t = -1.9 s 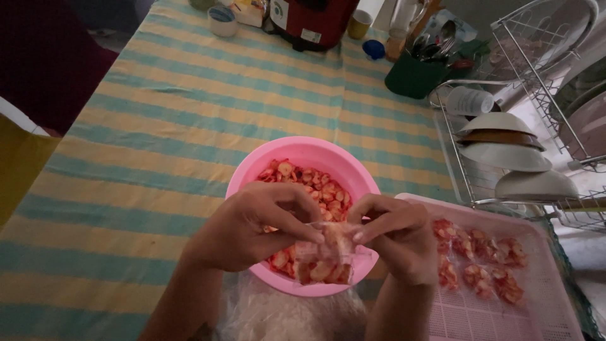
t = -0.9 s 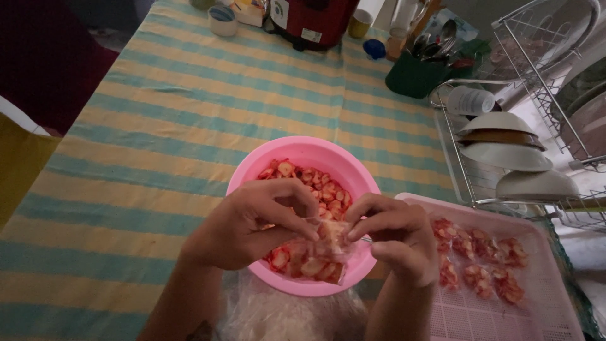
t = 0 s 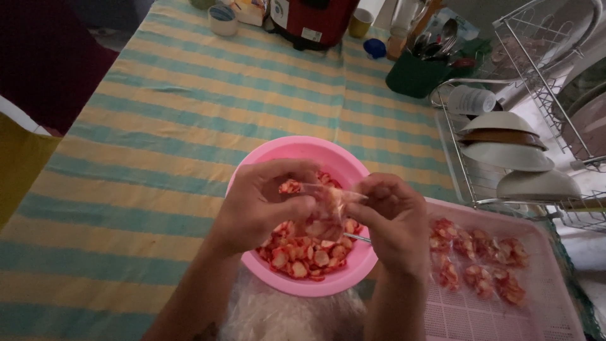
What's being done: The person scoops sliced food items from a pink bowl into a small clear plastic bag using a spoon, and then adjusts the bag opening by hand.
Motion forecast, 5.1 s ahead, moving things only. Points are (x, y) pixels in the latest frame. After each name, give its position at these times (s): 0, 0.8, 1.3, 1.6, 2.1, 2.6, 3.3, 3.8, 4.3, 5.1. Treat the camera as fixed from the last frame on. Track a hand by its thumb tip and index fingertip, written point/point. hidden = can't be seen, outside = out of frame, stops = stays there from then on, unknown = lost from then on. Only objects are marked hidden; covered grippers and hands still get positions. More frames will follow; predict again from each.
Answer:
small clear plastic bag filled with slices: (322, 212) (321, 209) (319, 218) (317, 221) (317, 216) (317, 220) (318, 206) (319, 221) (323, 226) (317, 211)
left hand: (314, 201)/(320, 169) (315, 186)/(326, 182) (320, 185)/(333, 192) (318, 181)/(330, 190) (326, 187)/(336, 196) (323, 188)/(331, 192) (304, 178)/(306, 197) (325, 188)/(317, 215) (334, 206)/(343, 215) (309, 178)/(302, 205)
right hand: (347, 209)/(358, 188) (341, 208)/(350, 187) (338, 205)/(338, 209) (340, 205)/(340, 217) (341, 205)/(339, 211) (338, 205)/(335, 214) (370, 197)/(360, 195) (339, 207)/(337, 204) (334, 211)/(332, 213) (341, 202)/(341, 215)

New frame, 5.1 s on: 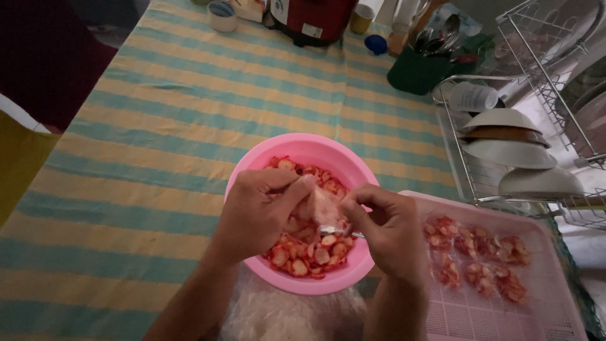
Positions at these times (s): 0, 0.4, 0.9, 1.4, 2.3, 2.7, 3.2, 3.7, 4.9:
small clear plastic bag filled with slices: (317, 210) (321, 203) (319, 231) (320, 240) (325, 209) (325, 209) (326, 214) (343, 205) (323, 221)
left hand: (309, 177)/(302, 205) (308, 172)/(310, 194) (325, 193)/(334, 208) (333, 247)/(331, 249) (334, 211)/(334, 200) (335, 213)/(337, 199) (337, 220)/(337, 199) (337, 196)/(346, 179) (323, 184)/(323, 199)
right hand: (341, 201)/(342, 215) (364, 190)/(352, 182) (341, 210)/(342, 215) (328, 225)/(326, 230) (344, 197)/(340, 207) (342, 192)/(339, 207) (338, 196)/(336, 201) (368, 183)/(363, 195) (342, 205)/(341, 212)

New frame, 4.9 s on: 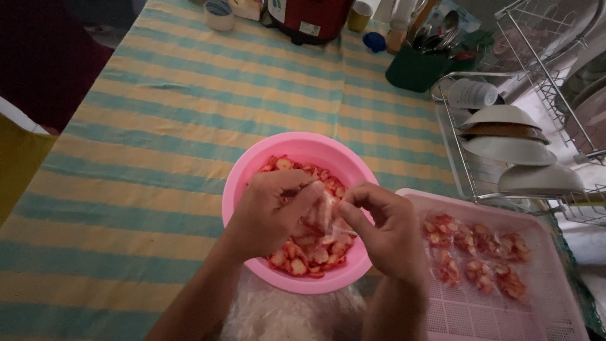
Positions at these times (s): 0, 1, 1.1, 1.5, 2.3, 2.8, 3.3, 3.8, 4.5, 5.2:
small clear plastic bag filled with slices: (320, 220) (312, 230) (314, 231) (314, 229) (311, 224) (306, 203) (322, 200) (450, 210) (420, 226) (427, 228)
left hand: (320, 183)/(321, 198) (315, 189)/(320, 206) (316, 189)/(314, 210) (316, 192)/(299, 221) (308, 188)/(305, 206) (292, 177)/(299, 181) (310, 173)/(321, 178) (279, 174)/(292, 163) (301, 180)/(310, 176) (279, 176)/(286, 167)
right hand: (339, 204)/(339, 211) (336, 213)/(334, 217) (339, 212)/(335, 212) (334, 221)/(334, 227) (333, 213)/(330, 220) (357, 210)/(345, 166) (338, 192)/(334, 182) (455, 198)/(453, 195) (404, 221)/(412, 221) (445, 250)/(455, 243)

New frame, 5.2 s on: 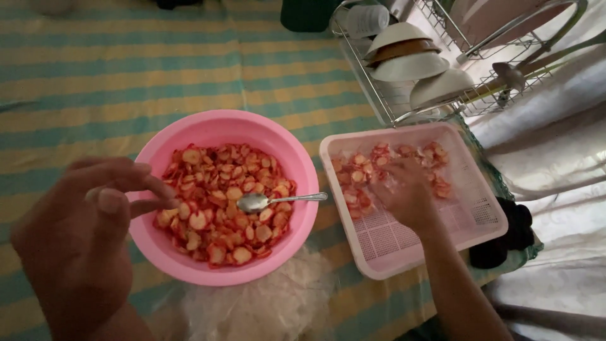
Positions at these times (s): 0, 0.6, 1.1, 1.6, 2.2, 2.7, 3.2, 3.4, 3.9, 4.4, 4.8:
empty small clear plastic bag: hidden hidden hidden hidden (258, 230) (244, 213) (231, 220) (231, 210) (235, 198) stops
left hand: (124, 188)/(144, 170) (120, 200)/(151, 205) (138, 214)/(150, 200) (163, 217)/(168, 208) (235, 248)/(240, 222) (210, 235)/(225, 227) (217, 214)/(225, 226) (207, 199)/(220, 197) (208, 206)/(225, 203) (214, 186)/(222, 175) (230, 198)/(226, 189)
right hand: (373, 182)/(380, 173) (356, 186)/(356, 172) (269, 304)/(270, 300) (281, 296)/(284, 292) (287, 207)/(285, 205) (275, 186)/(287, 141) (254, 204)/(264, 160) (259, 193)/(257, 183) (263, 188)/(264, 181) (249, 188)/(249, 168) (247, 187)/(246, 183)

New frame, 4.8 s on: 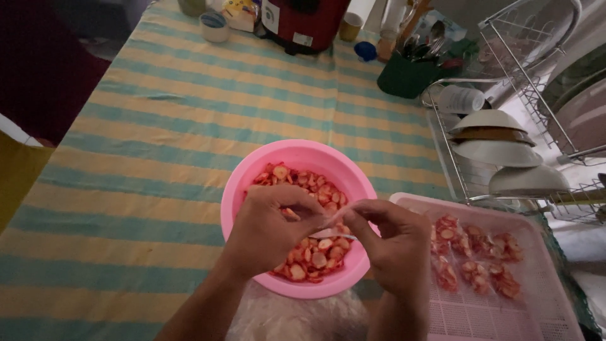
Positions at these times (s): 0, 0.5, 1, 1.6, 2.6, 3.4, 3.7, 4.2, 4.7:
empty small clear plastic bag: (331, 222) (337, 216) (330, 240) (339, 229) (327, 220) (338, 237) (334, 231) (328, 220) (335, 226)
left hand: (331, 217)/(328, 209) (332, 214)/(328, 214) (332, 243)/(332, 228) (336, 219)/(338, 203) (316, 255)/(334, 241) (314, 273)/(349, 214) (308, 278)/(338, 209) (315, 263)/(333, 195) (320, 272)/(347, 212)
right hand: (345, 213)/(346, 209) (339, 215)/(351, 203) (339, 234)/(342, 231) (333, 232)/(339, 237) (315, 245)/(314, 239) (319, 273)/(310, 260) (326, 266)/(327, 279) (336, 252)/(335, 264) (316, 263)/(311, 256)

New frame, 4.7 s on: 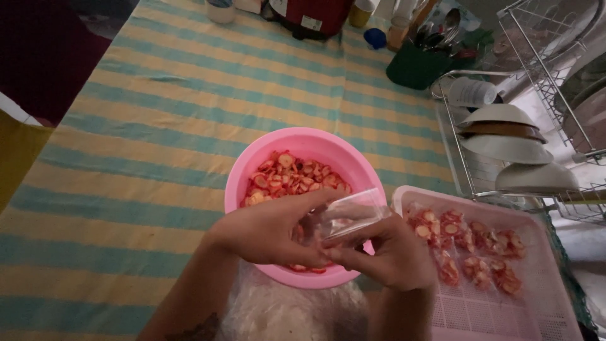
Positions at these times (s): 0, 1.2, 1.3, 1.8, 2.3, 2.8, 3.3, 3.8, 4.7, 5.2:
empty small clear plastic bag: (345, 218) (332, 194) (327, 186) (310, 173) (319, 180) (321, 184) (318, 180) (318, 176) (317, 165) (327, 176)
metal spoon: (364, 234) (364, 234) (364, 234) (336, 225) (366, 237) (344, 228) (336, 212) (326, 208) (340, 200) (396, 186)
left hand: (328, 265)/(357, 204) (315, 230)/(337, 177) (315, 223)/(323, 169) (298, 212)/(311, 159) (310, 215)/(318, 163) (310, 214)/(320, 162) (308, 215)/(318, 162) (306, 209)/(315, 158) (313, 203)/(321, 158) (323, 218)/(335, 166)
right hand: (325, 255)/(319, 248) (480, 242)/(482, 227) (523, 274)/(515, 253) (351, 235)/(352, 235) (380, 227)/(388, 230) (359, 227)/(362, 228) (343, 216)/(347, 218) (331, 210)/(335, 211) (347, 202)/(350, 200) (423, 182)/(428, 182)

